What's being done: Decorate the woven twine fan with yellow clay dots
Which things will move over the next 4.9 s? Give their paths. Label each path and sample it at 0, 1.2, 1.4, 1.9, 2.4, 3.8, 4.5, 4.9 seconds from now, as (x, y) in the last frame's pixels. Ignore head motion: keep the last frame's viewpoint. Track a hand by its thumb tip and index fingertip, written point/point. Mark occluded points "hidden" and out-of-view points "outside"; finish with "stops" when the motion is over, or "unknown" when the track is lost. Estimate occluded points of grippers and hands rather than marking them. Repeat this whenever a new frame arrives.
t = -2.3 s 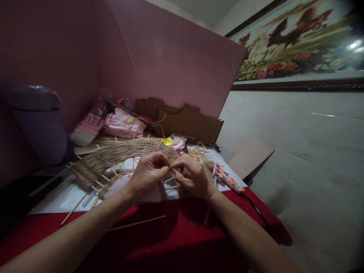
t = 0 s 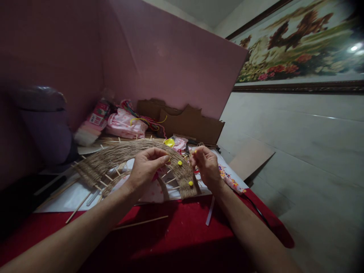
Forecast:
small yellow clay lump: (169, 160) (161, 152) (155, 151) stops
yellow clay dot: (194, 152) (191, 151) (187, 152) (168, 151) hidden (164, 156) stops
left hand: (172, 157)/(169, 158) (165, 149)/(160, 150) (159, 148)/(153, 148) stops
right hand: (197, 149)/(193, 155) (192, 151)/(189, 151) (186, 154)/(188, 151) (171, 154)/(168, 153) (167, 154)/(165, 156) (169, 155)/(164, 158) (172, 156)/(166, 159) (169, 162)/(165, 162)

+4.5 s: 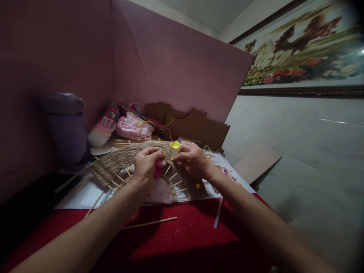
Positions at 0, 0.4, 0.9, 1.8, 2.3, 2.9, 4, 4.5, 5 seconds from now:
right hand: (180, 159)/(174, 161) (177, 164)/(173, 164) (179, 160)/(177, 161) (175, 156)/(177, 157) (172, 157)/(172, 159) (175, 160)/(172, 160) (176, 158)/(173, 159) (181, 162)/(173, 161) (180, 163)/(173, 160)

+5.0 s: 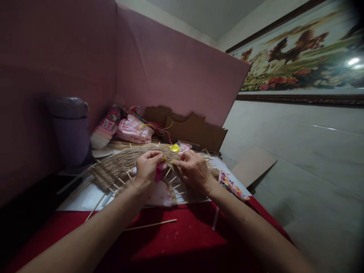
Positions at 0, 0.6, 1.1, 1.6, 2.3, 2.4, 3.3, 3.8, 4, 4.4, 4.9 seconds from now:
small yellow clay lump: (165, 158) (166, 155) (174, 157) (167, 155) (178, 160) (179, 162) (182, 161) (182, 164) (182, 164) (181, 165) (178, 161)
left hand: (168, 154)/(162, 154) (168, 151)/(165, 152) (176, 155)/(173, 156) (168, 146)/(168, 151) (180, 158)/(177, 156) (182, 161)/(179, 157) (185, 162)/(182, 164) (185, 161)/(183, 167) (185, 162)/(181, 166) (183, 162)/(178, 164) (181, 159)/(175, 160)
right hand: (180, 166)/(173, 163) (187, 155)/(179, 149) (191, 159)/(183, 154) (180, 167)/(173, 163) (182, 165)/(178, 159) (181, 165)/(179, 161) (185, 166)/(181, 161) (185, 166)/(182, 165) (184, 167)/(181, 166) (183, 168)/(180, 166) (185, 163)/(184, 164)

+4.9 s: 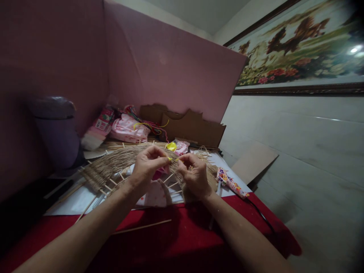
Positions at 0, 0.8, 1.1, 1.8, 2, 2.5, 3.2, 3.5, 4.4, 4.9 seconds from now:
small yellow clay lump: (171, 159) (175, 160) (175, 161) (174, 165) (173, 166) (165, 161) (167, 159) (165, 160) (165, 159) (161, 156)
left hand: (173, 158)/(166, 159) (175, 159)/(176, 161) (178, 163)/(173, 167) (177, 164)/(173, 168) (174, 165)/(173, 168) (169, 155)/(165, 159) (172, 158)/(171, 158) (170, 152)/(166, 161) (169, 153)/(165, 158) (164, 147)/(165, 157)
right hand: (179, 162)/(178, 163) (175, 162)/(174, 160) (175, 165)/(174, 166) (176, 167)/(173, 167) (174, 168)/(172, 167) (182, 158)/(182, 155) (180, 158)/(179, 161) (186, 154)/(178, 157) (190, 151)/(186, 160) unknown

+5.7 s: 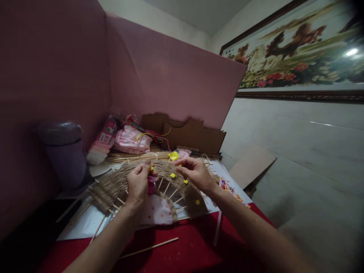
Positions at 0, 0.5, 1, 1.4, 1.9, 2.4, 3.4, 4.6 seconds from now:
yellow clay dot: (179, 166) (168, 158) (167, 156) (164, 159) (161, 161) (159, 163) hidden (158, 163)
right hand: (175, 168)/(175, 166) (168, 160)/(169, 164) (167, 159)/(169, 157) (164, 163)/(163, 161) (165, 163)/(162, 162) (161, 165)/(160, 163) (158, 164)/(160, 158) (157, 160)/(158, 157)

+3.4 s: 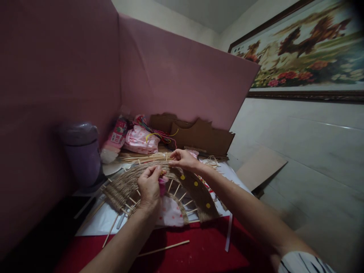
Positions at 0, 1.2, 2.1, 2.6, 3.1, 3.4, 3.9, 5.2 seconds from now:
right hand: (168, 164)/(170, 158) (166, 161)/(167, 157) (170, 165)/(170, 164) (171, 158)/(171, 158) (167, 163)/(168, 158) (166, 164)/(167, 158) (186, 155)/(183, 156) (192, 181)/(189, 164)

